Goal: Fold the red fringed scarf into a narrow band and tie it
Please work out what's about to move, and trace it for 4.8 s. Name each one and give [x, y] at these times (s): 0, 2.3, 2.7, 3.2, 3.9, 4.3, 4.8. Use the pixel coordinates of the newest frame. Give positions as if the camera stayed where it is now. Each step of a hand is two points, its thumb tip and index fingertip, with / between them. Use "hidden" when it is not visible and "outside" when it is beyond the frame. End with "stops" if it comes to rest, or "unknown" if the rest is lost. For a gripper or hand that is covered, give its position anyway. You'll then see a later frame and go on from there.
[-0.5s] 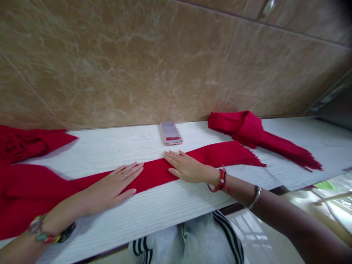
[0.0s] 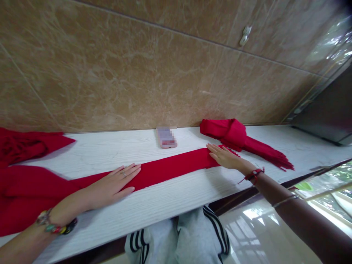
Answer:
red fringed scarf: [142, 175] [133, 182] [132, 182] [131, 183] [131, 180] stops
left hand: [135, 189]/[141, 170] outside outside outside outside outside [37, 217]/[62, 192]
right hand: [212, 155]/[207, 149] [78, 202]/[63, 189] [84, 198]/[56, 189] [74, 210]/[47, 208] [75, 220]/[66, 226] [79, 218]/[66, 219] [93, 209]/[83, 213]

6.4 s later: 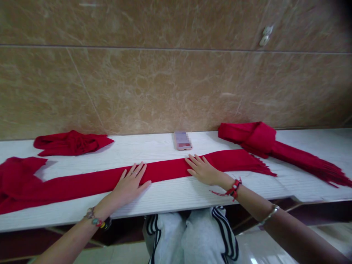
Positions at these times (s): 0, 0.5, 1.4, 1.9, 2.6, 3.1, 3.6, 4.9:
red fringed scarf: [151, 172] [155, 171] [158, 172] [160, 170] [159, 155] [170, 166] [175, 162] [169, 169]
left hand: [150, 182]/[146, 166] [144, 176]/[147, 167] [179, 161]/[176, 162] [175, 159]/[173, 160] [189, 135]/[186, 136] [236, 138]/[236, 135] [234, 167]/[234, 154] [232, 166]/[223, 149]
right hand: [189, 173]/[185, 166] [242, 159]/[234, 157] [185, 175]/[185, 177] [182, 170]/[180, 170] [202, 147]/[200, 149] [260, 149]/[249, 146] [257, 156]/[246, 152] [232, 154]/[227, 149]

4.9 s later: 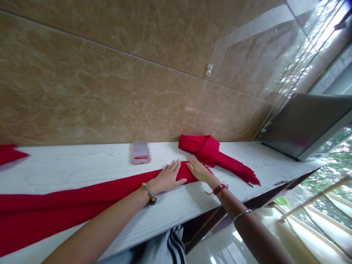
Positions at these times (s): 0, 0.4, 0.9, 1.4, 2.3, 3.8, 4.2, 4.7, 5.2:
red fringed scarf: [118, 191] [97, 196] [93, 200] [89, 206] [72, 216] [102, 205] [104, 196] [102, 195] [88, 210]
left hand: [186, 180]/[180, 163] [157, 194]/[153, 173] [109, 206]/[113, 183] [87, 210]/[98, 195] [17, 241]/[28, 243] [94, 223]/[96, 201] [140, 203]/[142, 185] [136, 203]/[143, 188] [82, 230]/[96, 205]
right hand: [188, 166]/[185, 162] [179, 156]/[179, 149] [117, 191]/[120, 180] [114, 196]/[113, 186] [112, 210]/[115, 214] [172, 175]/[168, 166] [192, 166]/[187, 162] [189, 160]/[187, 153] [116, 189]/[114, 181]

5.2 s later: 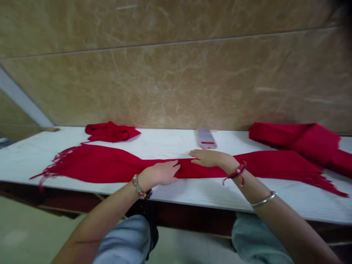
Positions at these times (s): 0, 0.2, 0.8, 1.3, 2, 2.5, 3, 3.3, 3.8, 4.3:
red fringed scarf: [176, 169] [161, 171] [151, 175] [153, 176] [154, 173] [156, 173] [154, 174] [156, 169] stops
left hand: [177, 179]/[180, 167] [148, 178]/[153, 166] [83, 154]/[96, 146] [79, 150]/[83, 149] [56, 156]/[60, 150] [63, 160]/[66, 155] [88, 154]/[95, 153] [70, 161]/[81, 157] [66, 159]/[77, 155] [52, 167]/[65, 157]
right hand: [192, 161]/[188, 155] [168, 163]/[165, 160] [124, 163]/[122, 154] [123, 161]/[113, 150] [125, 165]/[118, 163] [125, 164]/[120, 163] [124, 166]/[118, 158] [124, 168]/[120, 170] [129, 174]/[120, 175] [133, 171]/[122, 170]

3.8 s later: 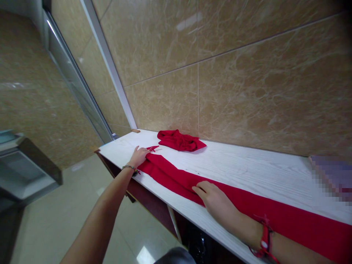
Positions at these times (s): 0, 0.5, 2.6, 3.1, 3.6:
red fringed scarf: [237, 202] [238, 200] [233, 202] [244, 199] [253, 203]
left hand: [146, 155]/[152, 153] [138, 159]/[145, 153] [135, 161]/[137, 160] [162, 153]/[164, 147] [166, 161]/[170, 157]
right hand: [203, 192]/[191, 189] [209, 191]/[194, 183] [214, 182]/[207, 177] [211, 185]/[204, 172] [215, 203]/[205, 185]

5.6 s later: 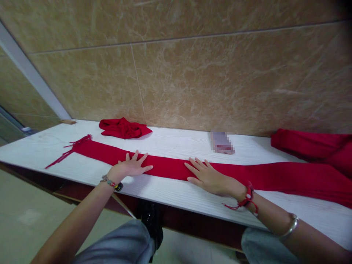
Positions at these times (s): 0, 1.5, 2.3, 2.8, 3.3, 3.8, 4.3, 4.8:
red fringed scarf: [179, 169] [194, 167] [179, 170] [177, 171] [166, 168] [169, 167] stops
right hand: [186, 179]/[184, 164] [302, 162]/[293, 154] [203, 174]/[199, 161] unknown

